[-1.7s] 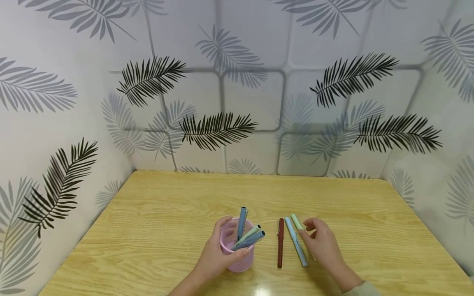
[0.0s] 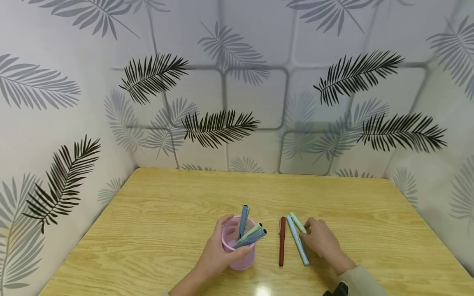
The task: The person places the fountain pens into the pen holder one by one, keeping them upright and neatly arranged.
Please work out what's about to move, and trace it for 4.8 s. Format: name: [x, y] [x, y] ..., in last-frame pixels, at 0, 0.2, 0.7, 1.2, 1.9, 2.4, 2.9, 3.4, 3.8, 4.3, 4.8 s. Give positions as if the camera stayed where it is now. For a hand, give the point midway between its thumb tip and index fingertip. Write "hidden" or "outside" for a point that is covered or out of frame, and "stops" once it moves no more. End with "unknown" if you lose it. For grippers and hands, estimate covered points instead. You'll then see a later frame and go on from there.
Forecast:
light green fountain pen: [304, 232] [304, 232] [308, 230] [312, 228] [310, 221] [300, 214] [289, 211] [279, 204] [274, 199] [262, 203] [248, 229]
right hand: [299, 224] [299, 225] [302, 221] [304, 218] [302, 212] [294, 207] [285, 203] [275, 198] [272, 193] [262, 197] [260, 211]

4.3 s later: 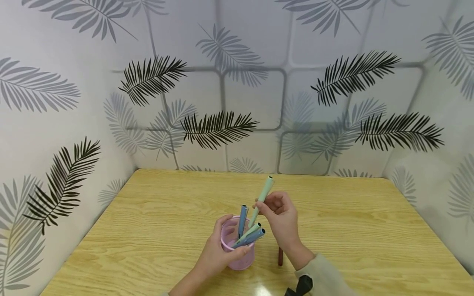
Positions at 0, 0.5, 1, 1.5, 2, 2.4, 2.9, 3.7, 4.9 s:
light green fountain pen: [260, 202] [246, 228] stops
right hand: [261, 197] [258, 211] [261, 212] [268, 210] [276, 209] [283, 210] [288, 218] [291, 229] [293, 228]

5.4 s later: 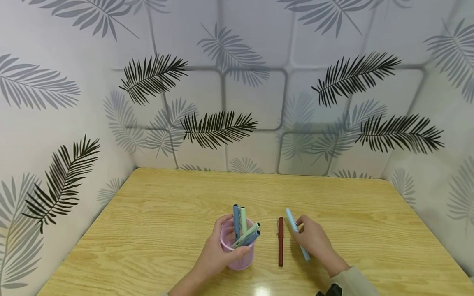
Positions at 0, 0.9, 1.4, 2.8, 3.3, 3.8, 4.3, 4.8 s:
light blue fountain pen: [298, 234] [293, 221] [289, 212] [268, 202] [260, 211] [248, 228] stops
right hand: [291, 223] [287, 211] [285, 204] [266, 197] [260, 202] [258, 205] [261, 206] [269, 206]

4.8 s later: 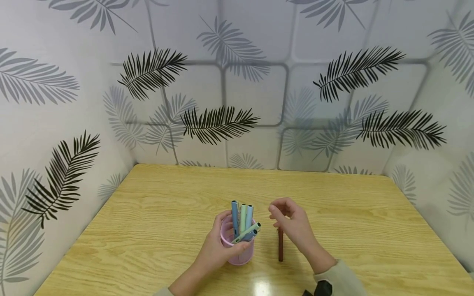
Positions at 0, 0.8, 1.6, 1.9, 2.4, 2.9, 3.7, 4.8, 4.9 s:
dark red fountain pen: [281, 238] [281, 238] [281, 238] [281, 238] [281, 238] [280, 234] [284, 236] [283, 226] [282, 223]
right hand: [269, 202] [275, 205] [280, 211] [280, 211] [280, 215] [278, 216] [278, 221] [277, 208] [278, 206]

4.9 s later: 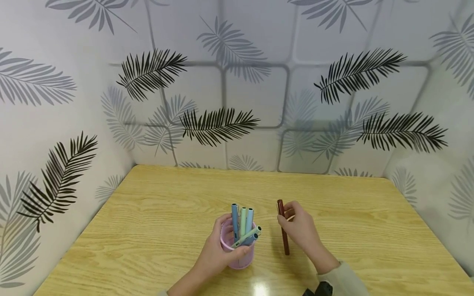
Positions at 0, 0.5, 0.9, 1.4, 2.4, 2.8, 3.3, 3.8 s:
dark red fountain pen: [284, 227] [279, 216] [279, 208] [273, 207] [256, 221] [251, 226] stops
right hand: [278, 209] [278, 202] [281, 197] [276, 196] [258, 210] [255, 214] [259, 208] [259, 217]

